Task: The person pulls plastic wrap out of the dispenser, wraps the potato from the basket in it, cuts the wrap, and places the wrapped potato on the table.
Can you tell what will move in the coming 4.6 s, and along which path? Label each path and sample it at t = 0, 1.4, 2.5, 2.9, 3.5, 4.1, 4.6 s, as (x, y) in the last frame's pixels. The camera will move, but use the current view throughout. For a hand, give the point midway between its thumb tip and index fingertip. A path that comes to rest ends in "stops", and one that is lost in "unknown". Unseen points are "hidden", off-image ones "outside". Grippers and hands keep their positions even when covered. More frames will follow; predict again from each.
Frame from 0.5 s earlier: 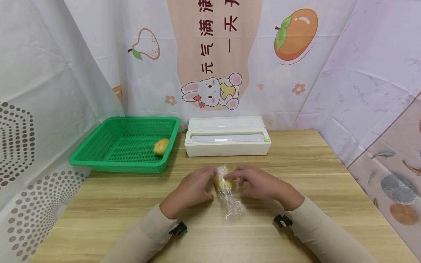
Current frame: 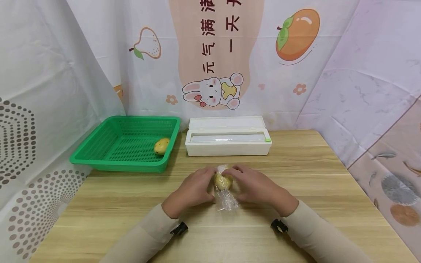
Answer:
plastic-wrapped yellow potato: (223, 181) (223, 181) (226, 189) stops

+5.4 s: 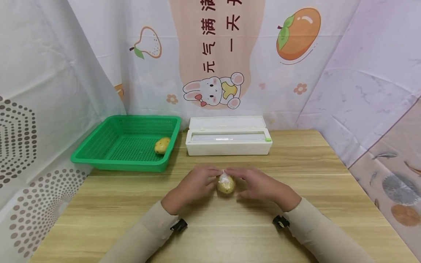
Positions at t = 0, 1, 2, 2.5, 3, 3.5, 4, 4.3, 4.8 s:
plastic-wrapped yellow potato: (226, 184) (227, 175) (227, 183) (227, 185) (228, 186) (229, 185) (248, 181) (259, 175) (275, 171)
left hand: (220, 179) (220, 171) (222, 186) (222, 183) (223, 184) (226, 184) (243, 182) (252, 177) (267, 172)
right hand: (229, 186) (229, 173) (229, 184) (230, 181) (230, 183) (232, 183) (251, 178) (263, 172) (281, 167)

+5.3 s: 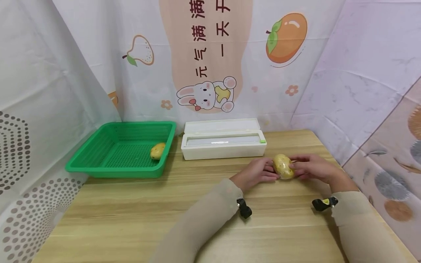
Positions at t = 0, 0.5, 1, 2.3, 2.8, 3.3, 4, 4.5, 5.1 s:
plastic-wrapped yellow potato: (284, 167) (292, 165) stops
left hand: (275, 164) (282, 160) (285, 159) (267, 162) (238, 163) (195, 148) (189, 145) (193, 143) (192, 136)
right hand: (290, 162) (299, 160) (300, 161) (300, 151) (279, 148) (259, 144) (255, 142) (254, 142) (250, 141)

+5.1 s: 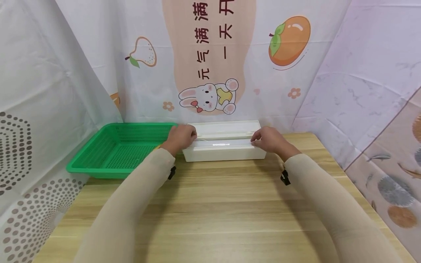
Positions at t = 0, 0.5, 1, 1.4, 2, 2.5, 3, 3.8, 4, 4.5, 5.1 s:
clear plastic wrap sheet: (224, 141) (224, 139) (223, 139) (224, 139) (226, 138) (226, 136) (226, 134) (226, 131) stops
left hand: (193, 137) (193, 135) (194, 137) (193, 138) (191, 138) (189, 134) (187, 130) (185, 122) (183, 120) stops
right hand: (252, 143) (251, 140) (251, 139) (253, 137) (260, 136) (262, 132) (264, 127) (269, 120) (270, 116) (264, 121) (259, 121)

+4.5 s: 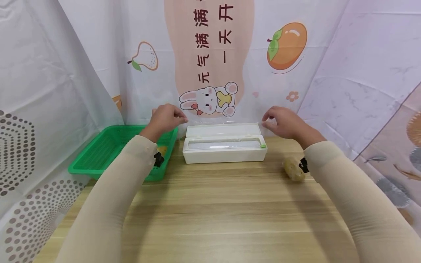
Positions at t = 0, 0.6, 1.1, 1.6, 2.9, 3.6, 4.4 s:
clear plastic wrap sheet: (225, 131) (224, 131) (224, 130) (223, 127) (223, 122) (223, 122) (225, 127)
left hand: (183, 120) (184, 120) (184, 118) (181, 115) (176, 102) (172, 101) (165, 111)
right hand: (262, 124) (258, 123) (258, 120) (259, 118) (266, 104) (271, 104) (281, 116)

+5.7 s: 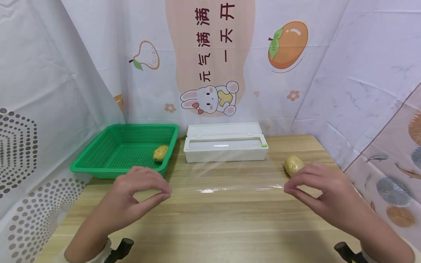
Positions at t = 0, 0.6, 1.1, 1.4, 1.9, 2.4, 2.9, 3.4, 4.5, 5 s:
clear plastic wrap sheet: (227, 172) (227, 185) (227, 189) stops
left hand: (166, 198) (178, 227) (182, 229) (182, 235) (186, 224) (187, 220) (184, 193) (168, 149) (152, 126) (157, 132)
right hand: (289, 194) (280, 222) (272, 224) (271, 228) (265, 203) (258, 193) stops

